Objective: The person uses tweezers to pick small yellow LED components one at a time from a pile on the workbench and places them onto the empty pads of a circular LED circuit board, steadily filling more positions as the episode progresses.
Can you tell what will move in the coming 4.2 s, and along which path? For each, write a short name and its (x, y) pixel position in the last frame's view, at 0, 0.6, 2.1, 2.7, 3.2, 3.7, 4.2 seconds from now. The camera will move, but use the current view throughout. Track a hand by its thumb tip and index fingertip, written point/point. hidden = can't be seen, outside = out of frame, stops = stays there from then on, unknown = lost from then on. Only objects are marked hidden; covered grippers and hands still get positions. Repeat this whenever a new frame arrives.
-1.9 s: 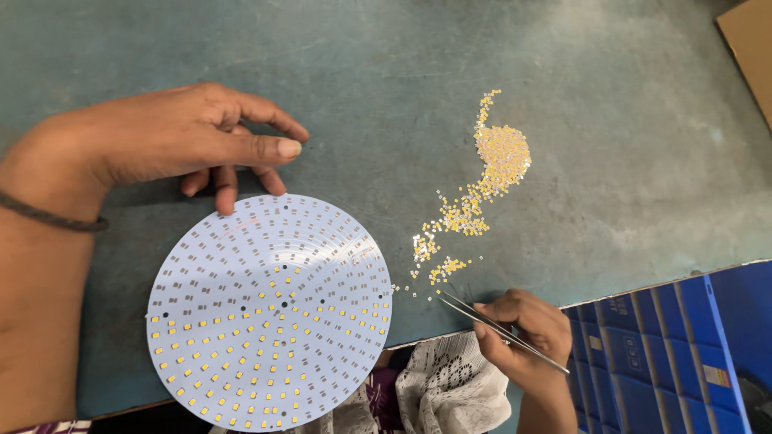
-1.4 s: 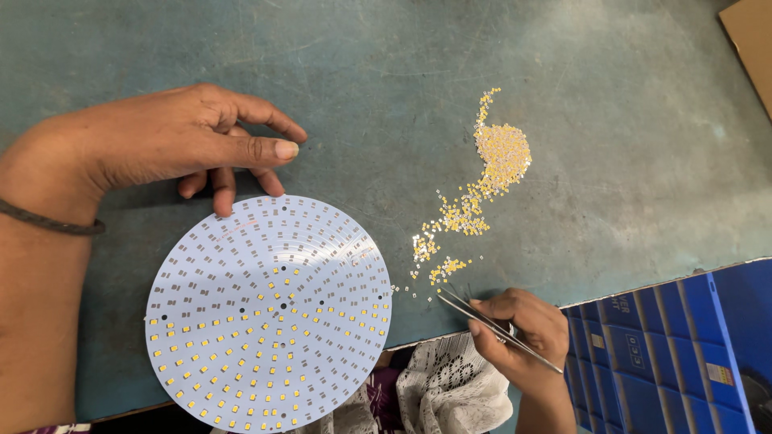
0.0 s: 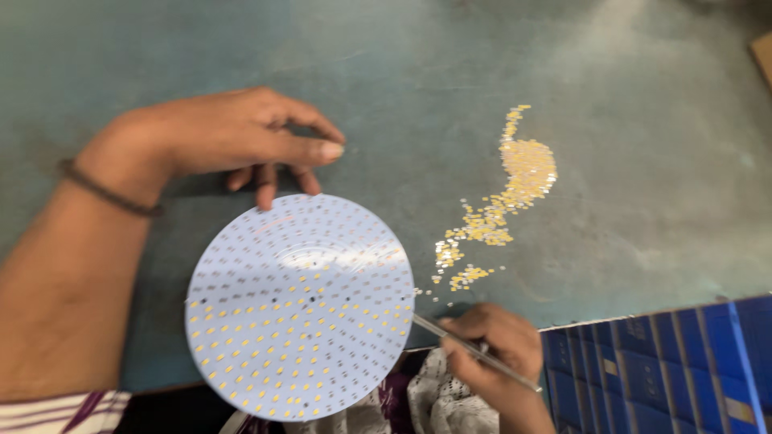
metal tweezers: (475, 352) (516, 338) (505, 344) (454, 370) (456, 368) (451, 368) (482, 350)
right hand: (443, 338)/(457, 331) (487, 320)/(504, 321) (477, 324)/(493, 326) (421, 354)/(439, 352) (424, 358)/(440, 351) (418, 359)/(433, 350) (449, 337)/(464, 331)

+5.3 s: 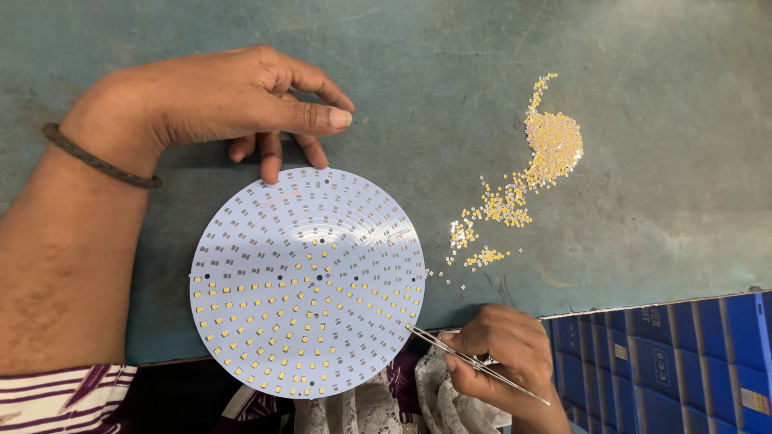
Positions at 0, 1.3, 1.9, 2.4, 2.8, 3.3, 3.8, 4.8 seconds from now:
metal tweezers: (479, 365) (514, 310) (474, 358) (484, 361) (506, 383) (524, 305) (495, 273) (509, 337)
round white LED circuit board: (308, 283) (308, 283) (308, 283) (308, 283) (311, 285) (300, 245) (301, 251) (301, 251)
left hand: (346, 123)/(344, 117) (349, 128)/(340, 120) (351, 123)/(347, 117) (351, 124)/(345, 115) (344, 116)/(341, 109) (286, 42)/(287, 48) (303, 61)/(301, 71) (290, 71)/(293, 80)
right hand: (441, 350)/(466, 351) (481, 298)/(502, 298) (439, 348)/(466, 347) (445, 346)/(466, 339) (506, 384)/(490, 370) (528, 308)/(509, 297) (489, 278)/(487, 272) (485, 325)/(497, 313)

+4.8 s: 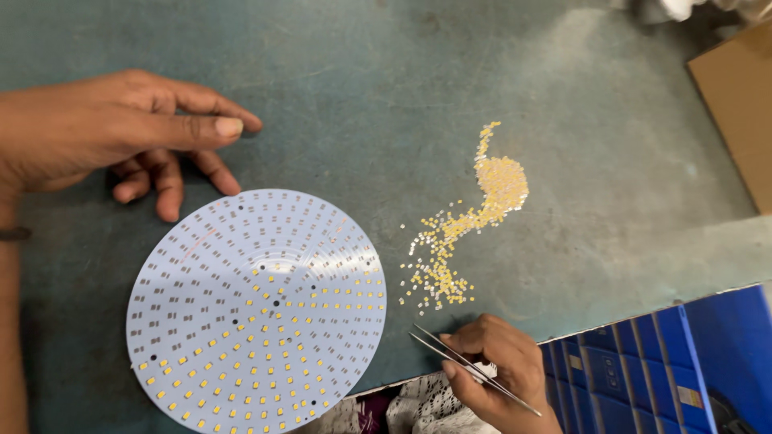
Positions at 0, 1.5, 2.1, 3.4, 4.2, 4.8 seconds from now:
metal tweezers: (475, 371) (418, 345) (478, 309) (415, 351) (457, 332) (465, 329)
left hand: (242, 122)/(245, 127) (275, 129)/(276, 128) (270, 130)/(275, 130) (271, 131)/(271, 129) (269, 130)/(264, 133) (265, 130)/(263, 129)
right hand: (451, 361)/(462, 348) (382, 342)/(394, 328) (444, 291)/(450, 284) (384, 353)/(394, 334) (426, 325)/(439, 309) (432, 322)/(446, 311)

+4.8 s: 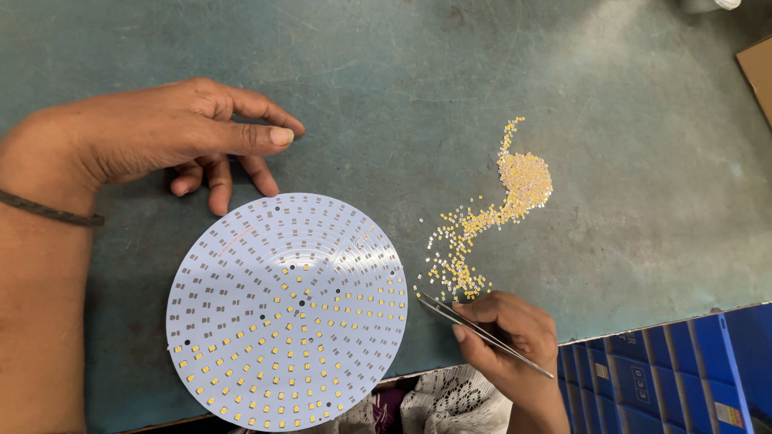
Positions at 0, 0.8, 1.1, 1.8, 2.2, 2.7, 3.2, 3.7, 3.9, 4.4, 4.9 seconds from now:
metal tweezers: (485, 335) (453, 357) (498, 321) (467, 360) (477, 349) (491, 353) (486, 336) (479, 360) (477, 358) (482, 343) (488, 342)
right hand: (452, 326)/(466, 315) (420, 355)/(434, 339) (467, 304)/(474, 299) (432, 357)/(448, 348) (448, 338)/(458, 328) (466, 328)/(483, 326) (455, 328)/(469, 316) (443, 356)/(458, 348) (445, 355)/(455, 343) (449, 337)/(464, 325) (453, 332)/(471, 324)

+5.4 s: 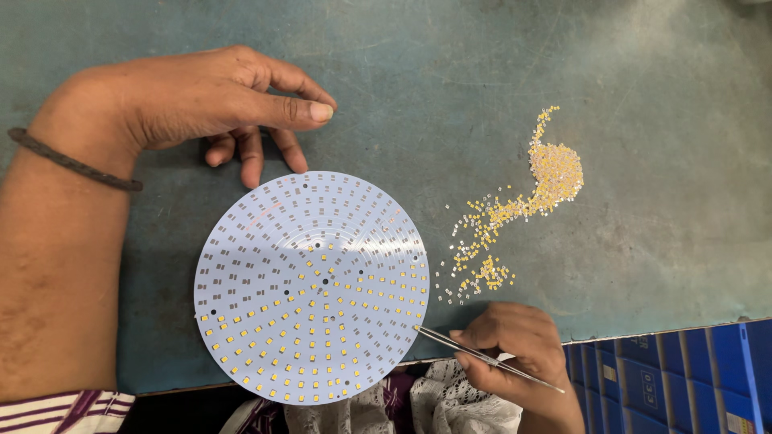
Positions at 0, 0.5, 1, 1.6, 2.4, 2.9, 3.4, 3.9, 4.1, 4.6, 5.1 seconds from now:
metal tweezers: (491, 359) (526, 326) (524, 324) (488, 364) (525, 321) (514, 318) (508, 337) (462, 345) (507, 326) (514, 316) (511, 314)
right hand: (455, 353)/(471, 344) (490, 310)/(499, 301) (488, 306)/(499, 299) (451, 352)/(471, 349) (492, 304)/(499, 297) (488, 300)/(497, 292) (469, 318)/(481, 315) (430, 337)/(444, 326) (474, 310)/(482, 300) (482, 304)/(492, 294) (483, 305)/(491, 291)

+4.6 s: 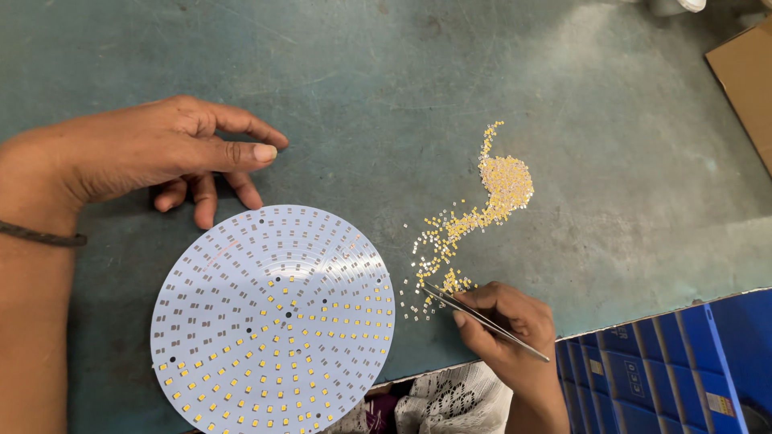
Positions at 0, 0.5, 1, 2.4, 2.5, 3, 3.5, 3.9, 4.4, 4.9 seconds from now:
metal tweezers: (486, 323) (483, 321) (487, 335) (467, 374) (486, 371) (476, 373) (397, 396) (391, 391) (482, 386) (467, 389)
left hand: (281, 153)/(277, 148) (286, 154)/(277, 147) (285, 151)/(288, 143) (271, 151)/(273, 144) (265, 151)/(272, 144) (265, 149)/(274, 141) (286, 144)/(286, 136) (294, 148)/(288, 138) (273, 146)/(279, 142) (270, 147)/(279, 138)
right hand: (454, 314)/(463, 303) (455, 315)/(463, 300) (453, 324)/(459, 314) (448, 352)/(466, 350) (453, 348)/(471, 348) (445, 357)/(465, 353) (372, 380)/(392, 377) (366, 369)/(380, 364) (452, 357)/(469, 358) (436, 363)/(453, 363)

